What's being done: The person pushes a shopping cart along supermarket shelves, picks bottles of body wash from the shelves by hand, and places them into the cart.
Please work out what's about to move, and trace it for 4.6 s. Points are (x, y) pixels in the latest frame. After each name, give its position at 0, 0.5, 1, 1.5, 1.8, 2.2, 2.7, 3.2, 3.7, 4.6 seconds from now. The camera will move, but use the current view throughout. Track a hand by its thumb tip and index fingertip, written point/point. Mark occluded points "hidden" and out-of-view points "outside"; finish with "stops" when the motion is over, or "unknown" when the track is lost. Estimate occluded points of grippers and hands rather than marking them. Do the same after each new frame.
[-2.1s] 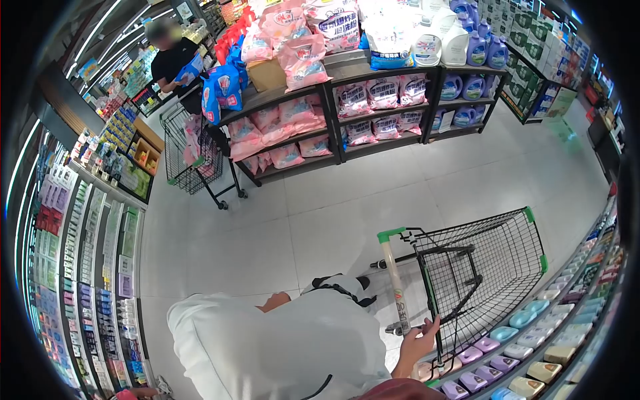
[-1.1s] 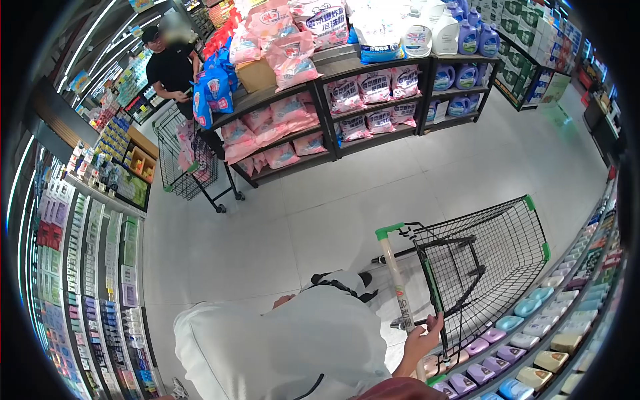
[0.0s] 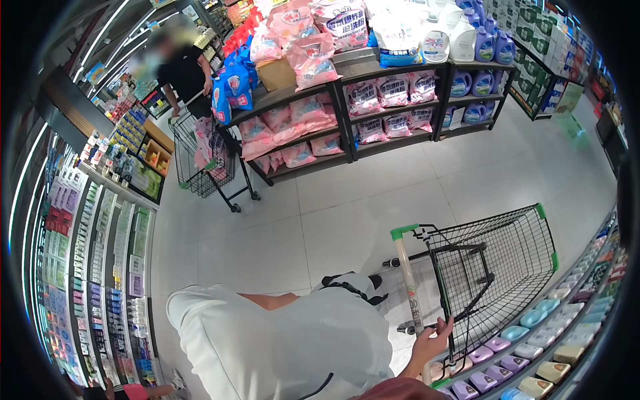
shopping cart with green corners: (483, 278) (482, 280) (482, 282) (482, 282) (471, 279) (481, 281) (488, 293) (526, 287) (541, 279) (549, 270)
left hand: (298, 300)/(299, 293) (297, 300)/(299, 293) (296, 306)/(298, 298) (302, 305)/(305, 297) (299, 312)/(304, 305) (330, 280)/(336, 271) (407, 285)/(416, 267) (474, 272)/(476, 253) (497, 263)/(499, 249) (497, 260)/(503, 249)
right hand: (433, 330)/(453, 314) (432, 333)/(458, 316) (433, 336)/(460, 319) (434, 335)/(459, 319) (433, 328)/(451, 315) (435, 328)/(451, 320) (442, 324)/(456, 321) (503, 308)/(507, 307) unknown

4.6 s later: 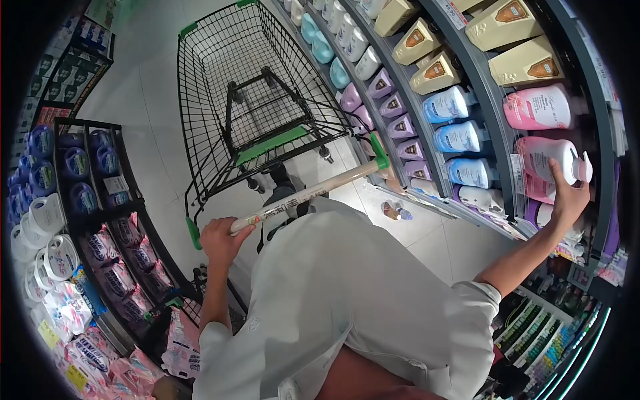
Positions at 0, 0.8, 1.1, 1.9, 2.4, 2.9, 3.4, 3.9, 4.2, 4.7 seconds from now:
shopping cart with green corners: (255, 105) (250, 87) (251, 86) (267, 46) (251, 23) (262, 13) (267, 8) (265, 2) outside outside
pink and white pump bottle: (550, 160) (276, 122) (269, 119) (291, 47) stops
cream angular bottle with black pump: (503, 23) (503, 23) (503, 23) (503, 23) (503, 23) (503, 23) (503, 18) outside outside (254, 31)
left hand: (250, 230)/(235, 222) (247, 106)/(280, 103) (265, 95)/(272, 102) (281, 94)/(282, 101) (264, 101)/(268, 85) (263, 70)/(267, 56) (261, 69)/(267, 55) (258, 70)/(263, 53) outside (251, 15)/(256, 24)
right hand: (554, 160)/(572, 157) (278, 142)/(282, 101) (327, 151)/(334, 129) (318, 111)/(324, 99) (303, 55)/(307, 50) (523, 17)/(546, 30) (504, 0)/(527, 25) outside outside (278, 34)/(284, 17)

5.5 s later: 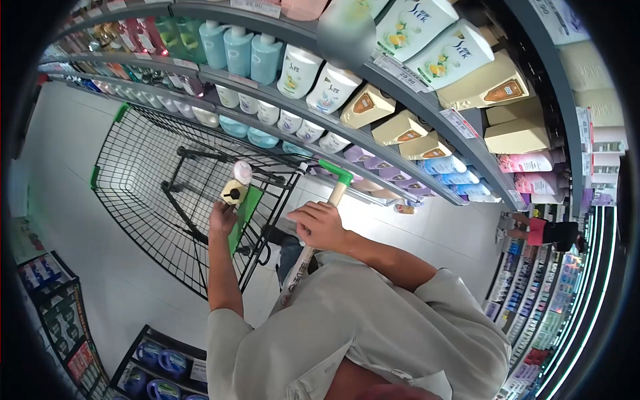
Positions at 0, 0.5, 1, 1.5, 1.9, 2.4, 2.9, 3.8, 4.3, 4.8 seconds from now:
shopping cart with green corners: (200, 190) (164, 202) (138, 183) (132, 163) (134, 150) (84, 173) (97, 165) (92, 137) (84, 139) (86, 140)
cream angular bottle with black pump: (234, 192) (135, 148) stops
white bottle with gold pump: (412, 25) (412, 25) (412, 25) (419, 29) (438, 14) (139, 183) (153, 189) (129, 164) stops
left hand: (217, 200)/(224, 200) (247, 253)/(232, 240) (196, 220)/(182, 215) (181, 212)/(169, 206) (176, 207)/(161, 197) (110, 195)/(136, 153) (138, 176)/(146, 178) (118, 180)/(117, 174) (132, 182)/(122, 161) (128, 178)/(119, 160)
right hand: (301, 223)/(292, 217) (235, 198)/(235, 192) (438, 13)/(470, 11) (416, 18)/(456, 10) (456, 38)/(523, 20) (148, 210)/(123, 217) (174, 174)/(161, 167) (143, 166)/(142, 162) outside outside

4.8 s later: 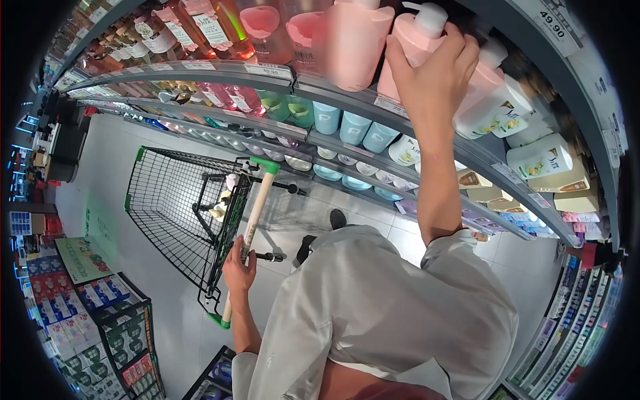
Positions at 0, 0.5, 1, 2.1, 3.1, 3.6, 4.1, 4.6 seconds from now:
shopping cart with green corners: (192, 215) (192, 203) (170, 224) (143, 193) (137, 192) (136, 188) (139, 183) (111, 141)
peach-pink bottle with white pump: (412, 55) (438, 100) (217, 243) (214, 230) (149, 201) stops
translucent rose-pink bottle: (263, 30) (263, 30) (263, 30) (263, 30) (256, 31) (254, 30) (215, 33) (151, 179)
left hand: (251, 252)/(240, 236) (248, 246)/(227, 232) (193, 255)/(212, 234) (205, 228)/(207, 225) (189, 218)/(176, 204) (185, 215)/(172, 202) (185, 215)/(173, 203) (137, 223)/(152, 206)
right hand: (390, 43)/(450, 27) (372, 119)/(468, 57) (236, 262)/(203, 254) (221, 217)/(212, 213) outside outside (197, 48)/(203, 13) (123, 210)/(106, 189)

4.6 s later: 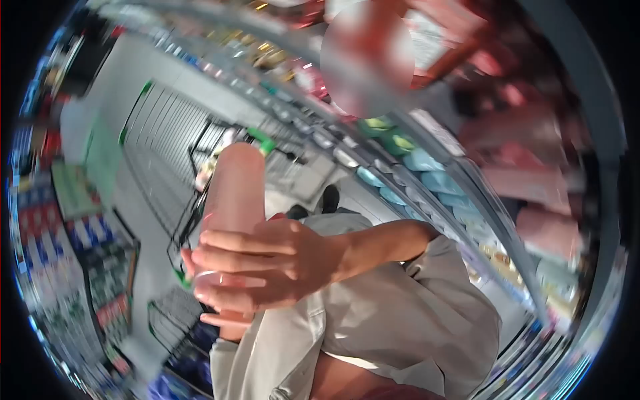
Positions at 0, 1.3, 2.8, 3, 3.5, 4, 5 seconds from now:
shopping cart with green corners: (180, 160) (155, 144) (139, 137) (138, 132) (105, 136) (129, 127) (126, 107)
translucent rose-pink bottle: (234, 210) (195, 198) (163, 174) stops
clear red bottle with white pump: (423, 37) (423, 37) outside (300, 1) (96, 136) (154, 119) (127, 73)
left hand: (202, 260)/(223, 235) (197, 186)/(202, 191) (184, 176)/(180, 157) (176, 170)/(167, 155) (120, 148)/(137, 124) (168, 110)/(177, 116) (152, 115)/(156, 114)
right hand: (222, 295)/(206, 291) (224, 191)/(216, 183) outside (244, 9)/outside (130, 154)/(113, 138) (185, 138)/(180, 126) (175, 117)/(174, 113)

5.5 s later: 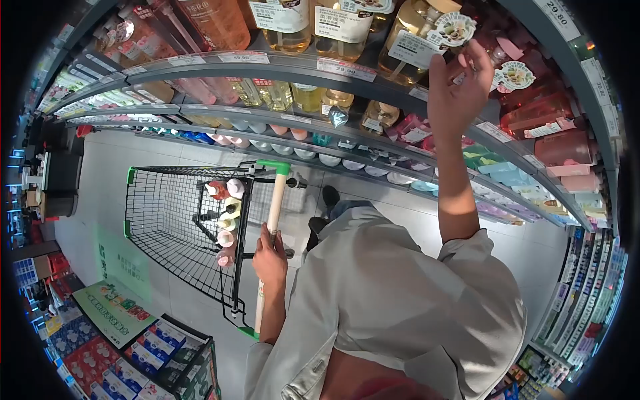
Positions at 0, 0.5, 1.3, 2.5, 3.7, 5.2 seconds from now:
clear red bottle with white pump: (216, 190) (216, 190) (216, 190) (216, 190) (216, 190) (105, 272)
left hand: (278, 233)/(263, 223) (257, 223)/(243, 213) (252, 219)/(239, 211) (252, 220)/(239, 212) (199, 218)/(192, 215) (121, 297)/(105, 263)
right hand: (425, 59)/(458, 42) (410, 43)/(452, 19) (458, 71)/(487, 64) (471, 75)/(475, 67) (301, 163)/(285, 142) (160, 223)/(166, 246)

